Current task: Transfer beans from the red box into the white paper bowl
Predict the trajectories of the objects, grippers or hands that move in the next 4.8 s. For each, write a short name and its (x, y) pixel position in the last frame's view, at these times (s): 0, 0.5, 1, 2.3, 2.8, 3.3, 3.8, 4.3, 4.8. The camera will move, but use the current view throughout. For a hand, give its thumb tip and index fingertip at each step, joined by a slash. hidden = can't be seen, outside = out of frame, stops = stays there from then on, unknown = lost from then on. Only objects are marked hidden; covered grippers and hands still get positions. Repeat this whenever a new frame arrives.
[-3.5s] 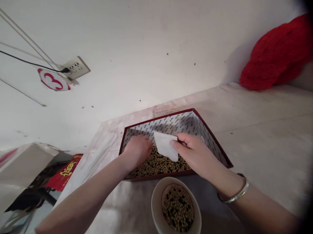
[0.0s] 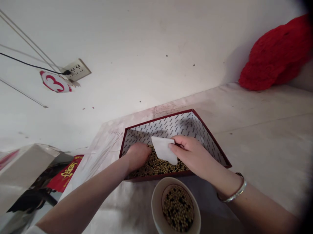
white tissue paper: (164, 149) (166, 153) (168, 154) (164, 148) (164, 148) (168, 156) (169, 160) (166, 158) (164, 151)

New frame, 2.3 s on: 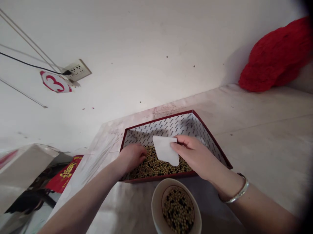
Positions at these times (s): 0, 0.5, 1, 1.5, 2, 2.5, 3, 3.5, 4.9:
white tissue paper: (165, 149) (165, 149) (169, 157) (169, 161) (166, 159) (164, 152) (165, 151) (165, 151) (168, 158)
left hand: (144, 157)/(145, 158) (146, 160)/(144, 160) (161, 156)/(165, 152) (161, 152)/(167, 144) (155, 150)/(160, 146) (172, 207)/(173, 197) (144, 160)/(144, 162) (144, 160)/(145, 159) (159, 156)/(163, 155)

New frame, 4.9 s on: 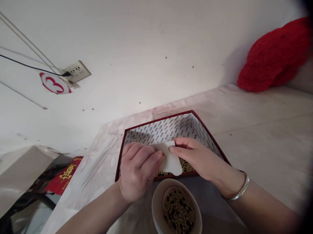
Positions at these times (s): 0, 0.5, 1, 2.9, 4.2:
white tissue paper: (168, 158) (167, 157) (165, 154) hidden (170, 146)
left hand: (159, 157)/(163, 155) (156, 159)/(159, 157) (164, 200)/(164, 193) (163, 155)/(169, 152) (145, 156)/(146, 156)

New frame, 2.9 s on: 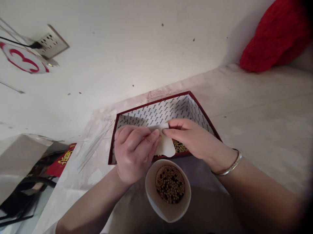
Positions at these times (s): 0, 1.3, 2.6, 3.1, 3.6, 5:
white tissue paper: hidden (162, 128) (162, 140) (157, 138) (158, 135) (163, 140)
left hand: (155, 138)/(160, 134) (138, 140)/(138, 140) (153, 139)/(157, 137) (152, 152)/(155, 151) (134, 141)/(135, 143) (156, 139)/(158, 141)

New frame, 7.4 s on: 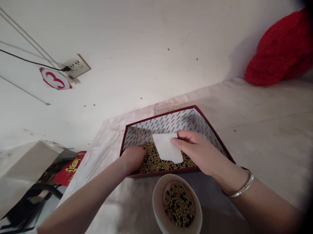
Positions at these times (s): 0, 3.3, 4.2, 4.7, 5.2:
white tissue paper: (167, 147) (169, 153) (166, 167) (169, 168) (174, 142)
right hand: (172, 140)/(170, 147) (174, 144)/(190, 152) (166, 155)/(182, 168) (167, 154)/(183, 166) (180, 136)/(190, 147)

